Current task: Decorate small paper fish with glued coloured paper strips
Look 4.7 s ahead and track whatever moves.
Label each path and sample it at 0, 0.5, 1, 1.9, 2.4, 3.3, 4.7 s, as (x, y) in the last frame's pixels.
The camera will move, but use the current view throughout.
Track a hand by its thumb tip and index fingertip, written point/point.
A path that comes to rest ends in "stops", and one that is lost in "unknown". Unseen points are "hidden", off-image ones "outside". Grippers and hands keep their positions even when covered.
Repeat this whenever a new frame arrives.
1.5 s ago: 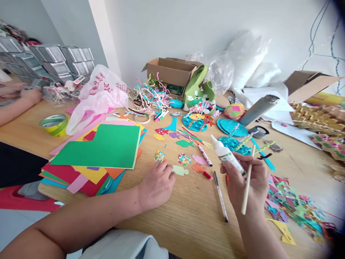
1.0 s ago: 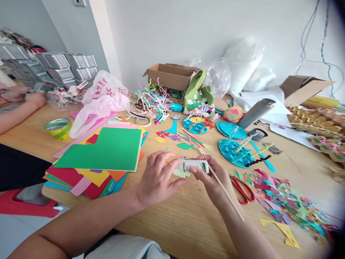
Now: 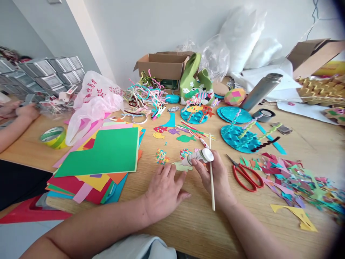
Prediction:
white glue bottle: (199, 157) (197, 155) (193, 156) (193, 155) (191, 156) (194, 155) (194, 158)
thin wooden stick: (212, 173) (206, 170) (202, 169) (202, 168) (201, 169) (202, 168) (203, 171)
right hand: (192, 160)/(198, 158) (189, 160)/(194, 155) (186, 160)/(190, 158) (186, 159)/(190, 158) (186, 159)/(190, 158) (186, 159)/(191, 158) (187, 161)/(192, 160)

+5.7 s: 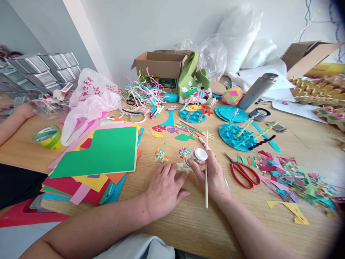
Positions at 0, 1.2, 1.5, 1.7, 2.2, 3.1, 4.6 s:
white glue bottle: (198, 156) (202, 154) (202, 154) (209, 155) (203, 157) (217, 158) (221, 147)
thin wooden stick: (206, 169) (210, 167) (210, 167) (215, 168) (211, 170) (227, 172) (230, 157)
left hand: (189, 192)/(187, 172) (189, 192)/(188, 172) (189, 193)/(187, 172) (189, 193)/(187, 172) (189, 193)/(189, 173) (189, 193)/(187, 175) (185, 185)/(182, 179)
right hand: (189, 160)/(194, 155) (193, 158)/(199, 154) (193, 158)/(199, 156) (196, 158)/(203, 156) (193, 161)/(198, 154) (210, 156)/(217, 160) (218, 150)/(224, 151)

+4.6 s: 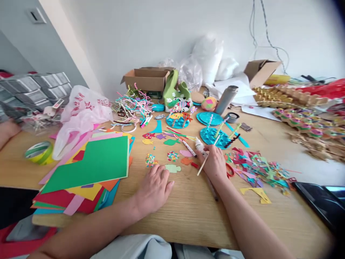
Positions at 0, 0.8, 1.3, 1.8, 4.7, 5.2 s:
thin wooden stick: (208, 155) (218, 162) (217, 162) (215, 161) (214, 164) (206, 160)
left hand: (172, 183)/(170, 178) (158, 166)/(163, 168) (157, 163)/(161, 165) (155, 163)/(160, 165) unknown
right hand: (199, 150)/(203, 150) (208, 152)/(209, 149) (209, 152)/(209, 150) (208, 153)/(208, 151) (207, 153)/(207, 151) (201, 155)/(199, 154)

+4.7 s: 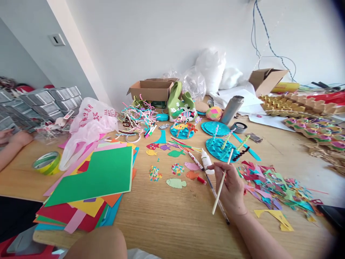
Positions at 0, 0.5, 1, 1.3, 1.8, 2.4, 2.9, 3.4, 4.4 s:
thin wooden stick: (223, 181) (213, 176) (208, 177) (207, 178) (207, 177) (215, 174) (218, 178) (217, 180) (209, 172)
pink paper fish: (191, 166) (191, 166) (191, 166) (191, 166) (191, 166) (193, 166) (186, 165) (180, 203) (177, 199)
right hand: (214, 169)/(214, 166) (207, 171)/(205, 169) (209, 174)/(200, 169) (207, 175)/(200, 172) (208, 173)/(200, 169) (210, 169)/(207, 165) (212, 169)/(209, 165) (210, 171)/(207, 168) (203, 169)/(192, 162)

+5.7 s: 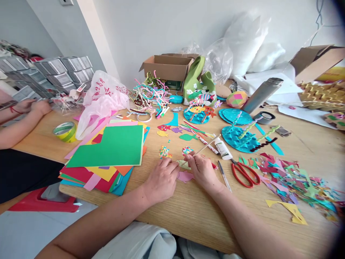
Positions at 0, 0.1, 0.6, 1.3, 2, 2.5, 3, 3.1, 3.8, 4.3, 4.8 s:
thin wooden stick: (204, 148) (204, 147) (213, 150) (206, 154) (204, 154) (201, 156) (213, 152) (212, 152) (210, 151) (210, 150) (213, 155)
left hand: (175, 176)/(182, 171) (176, 176)/(182, 171) (173, 176)/(182, 170) (179, 199)/(188, 182) (180, 200)/(187, 182) (180, 200)/(186, 183) (180, 200)/(187, 182) (181, 200)/(187, 182) (179, 199)/(187, 182) (178, 193)/(188, 181) (179, 193)/(188, 181)
right hand: (187, 155)/(187, 163) (186, 155)/(187, 164) (193, 157)/(189, 168) (187, 163)/(187, 174) (185, 163)/(186, 174) (184, 166)/(187, 179) (193, 157)/(192, 167) (193, 157)/(191, 167) (192, 156)/(193, 168) (189, 157)/(191, 168) (192, 160)/(191, 173)

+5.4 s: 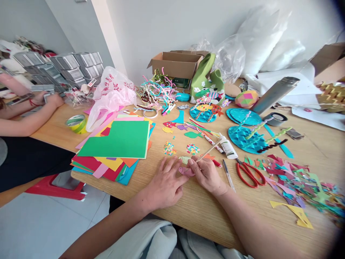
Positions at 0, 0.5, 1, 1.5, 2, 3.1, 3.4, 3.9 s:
thin wooden stick: (208, 151) (217, 152) (215, 150) (218, 152) (211, 152) (206, 152) (205, 154) (219, 147)
left hand: (182, 186)/(191, 175) (183, 186)/(192, 175) (183, 187)/(189, 177) (183, 187)/(192, 176) (183, 186)/(191, 175) (175, 182)/(187, 169) (176, 182)/(187, 170) (175, 179)/(183, 175)
right hand: (188, 163)/(190, 173) (196, 156)/(193, 167) (195, 153)/(195, 165) (197, 155)/(194, 167) (191, 160)/(191, 172) (188, 163)/(190, 174) (187, 165)/(189, 176) (201, 152)/(198, 161)

